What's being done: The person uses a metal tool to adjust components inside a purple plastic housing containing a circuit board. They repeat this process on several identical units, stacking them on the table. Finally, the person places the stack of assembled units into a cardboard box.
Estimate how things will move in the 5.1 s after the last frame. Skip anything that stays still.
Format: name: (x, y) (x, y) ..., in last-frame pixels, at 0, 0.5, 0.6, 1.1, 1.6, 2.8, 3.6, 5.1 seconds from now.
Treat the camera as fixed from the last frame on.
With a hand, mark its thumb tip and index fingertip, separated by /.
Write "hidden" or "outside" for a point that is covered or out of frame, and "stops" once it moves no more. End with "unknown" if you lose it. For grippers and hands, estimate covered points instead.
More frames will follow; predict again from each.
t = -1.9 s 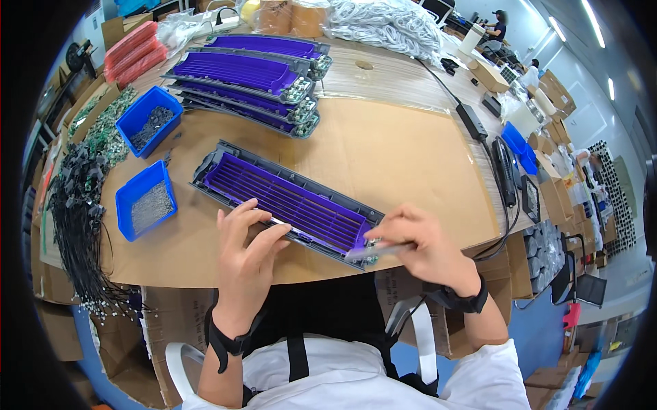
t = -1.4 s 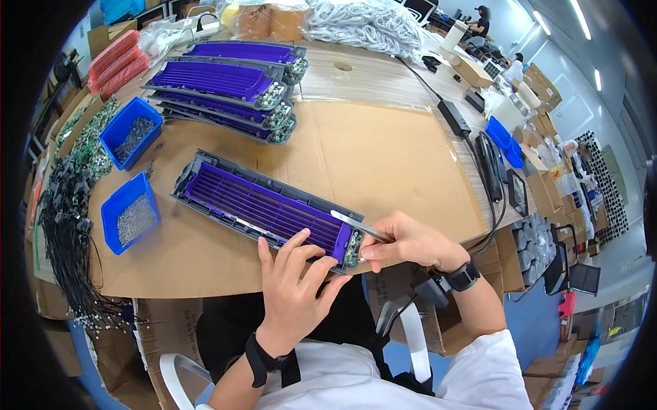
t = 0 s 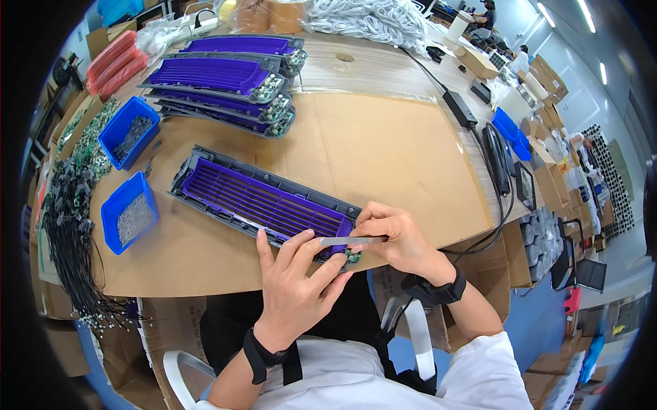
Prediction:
metal tweezers: (354, 241) (345, 248) (344, 246) hidden hidden (418, 237) (403, 244) (357, 243)
left hand: (344, 274)/(342, 260) (343, 273)/(341, 260) (343, 272)/(342, 259) (341, 275)/(341, 259) (341, 277)/(340, 262) (335, 269)/(327, 256) (340, 273)/(330, 255) (344, 267)/(332, 251)
right hand: (360, 245)/(349, 239) (369, 243)/(347, 238) (370, 244)/(348, 237) (389, 260)/(372, 226) (385, 278)/(358, 242) (384, 244)/(382, 233) (361, 258)/(359, 251) (366, 247)/(368, 241)

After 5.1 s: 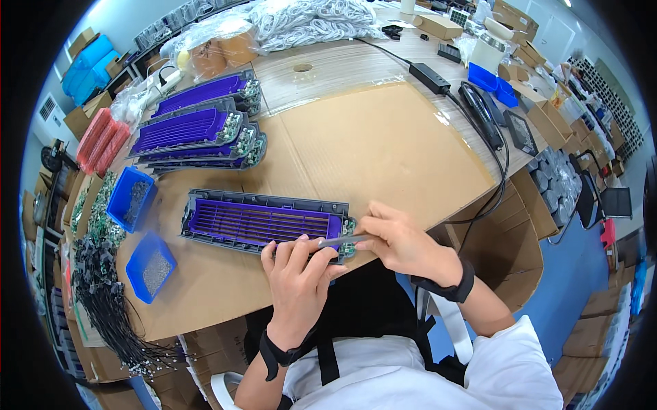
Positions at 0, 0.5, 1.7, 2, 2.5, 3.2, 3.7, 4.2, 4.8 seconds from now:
metal tweezers: (347, 241) (319, 239) hidden hidden hidden hidden (365, 142) stops
purple and grey housing with circuit board: (267, 224) (262, 221) (158, 136) (173, 121) (173, 134) (173, 141) (185, 175) (220, 189) (193, 187)
stack of purple and grey housings: (195, 138) (195, 138) (195, 138) (195, 138) (192, 154) (191, 157) (204, 182) (239, 204) (214, 193)
stack of purple and grey housings: (203, 93) (203, 93) (203, 93) (203, 93) (206, 110) (195, 119) (249, 151) (298, 182) (271, 207)
left hand: (344, 266)/(329, 254) (343, 266)/(331, 253) (153, 159)/(173, 148) (167, 132)/(179, 140) (170, 140)/(194, 156) (167, 144)/(189, 146) (184, 185)/(202, 180) (212, 213)/(230, 205) (173, 225)/(194, 212)
right hand: (362, 242)/(361, 236) (341, 242)/(348, 238) (257, 98)/(235, 87) (224, 92)/(221, 89) (248, 62)/(249, 86) (223, 92)/(219, 110) (285, 166)/(273, 140) (303, 185)/(311, 151) (270, 226)/(305, 172)

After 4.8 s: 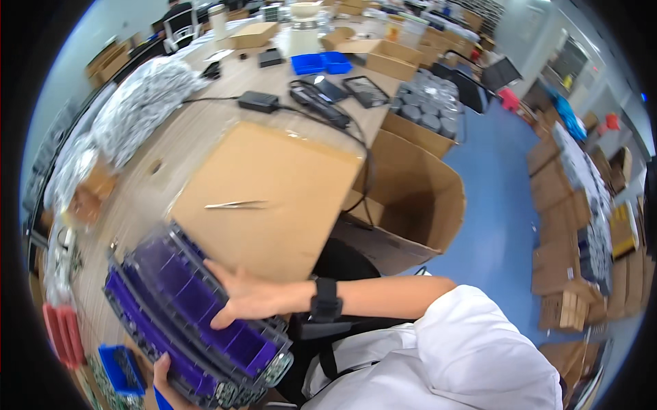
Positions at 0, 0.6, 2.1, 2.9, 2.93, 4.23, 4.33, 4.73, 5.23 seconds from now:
purple and grey housing with circuit board: (154, 333) (195, 322) (447, 139) (420, 164) (420, 165) (403, 191) (403, 191) (408, 195) (408, 192)
stack of purple and grey housings: (169, 328) (183, 322) (406, 220) (381, 240) (382, 241) (388, 241) (388, 241) hidden hidden
stack of purple and grey housings: (210, 302) (261, 286) (436, 191) (407, 225) (407, 226) (408, 244) (408, 244) (411, 232) (412, 226)
left hand: (165, 368)/(169, 348) (182, 356)/(181, 336) (411, 180)/(410, 187) (389, 219)/(379, 219) (389, 220)/(380, 221) (378, 250)/(373, 237) (377, 250)/(373, 236) (378, 255)/(378, 238) (379, 237)/(378, 245)
right hand: (220, 323)/(213, 262) (267, 319)/(253, 241) (431, 196)/(422, 197) (404, 231)/(405, 232) (404, 233)/(405, 234) (403, 265)/(410, 261) (402, 265)/(410, 261) (402, 255)/(411, 248) (388, 243)/(397, 232)

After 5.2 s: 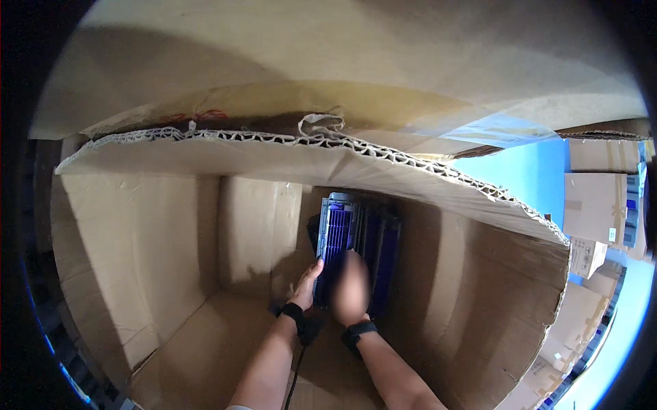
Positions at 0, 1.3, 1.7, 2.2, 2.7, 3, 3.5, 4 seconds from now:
purple and grey housing with circuit board: (335, 238) (297, 256) (286, 252) (293, 238) stops
stack of purple and grey housings: hidden (337, 246) (333, 248) (332, 246) (328, 246) (332, 248) (325, 244) (322, 250)
left hand: (323, 262)/(328, 262) (304, 276)/(298, 261) (282, 273)/(273, 257) (327, 260)/(321, 259) (316, 249)/(317, 243) (317, 249)/(319, 244) (293, 256)/(294, 254) (294, 280)/(275, 250)
right hand: (340, 280)/(353, 251) (325, 293)/(326, 269) (337, 286)/(342, 268) (347, 284)/(340, 270) (326, 286)/(336, 265) (332, 282)/(337, 265) stops

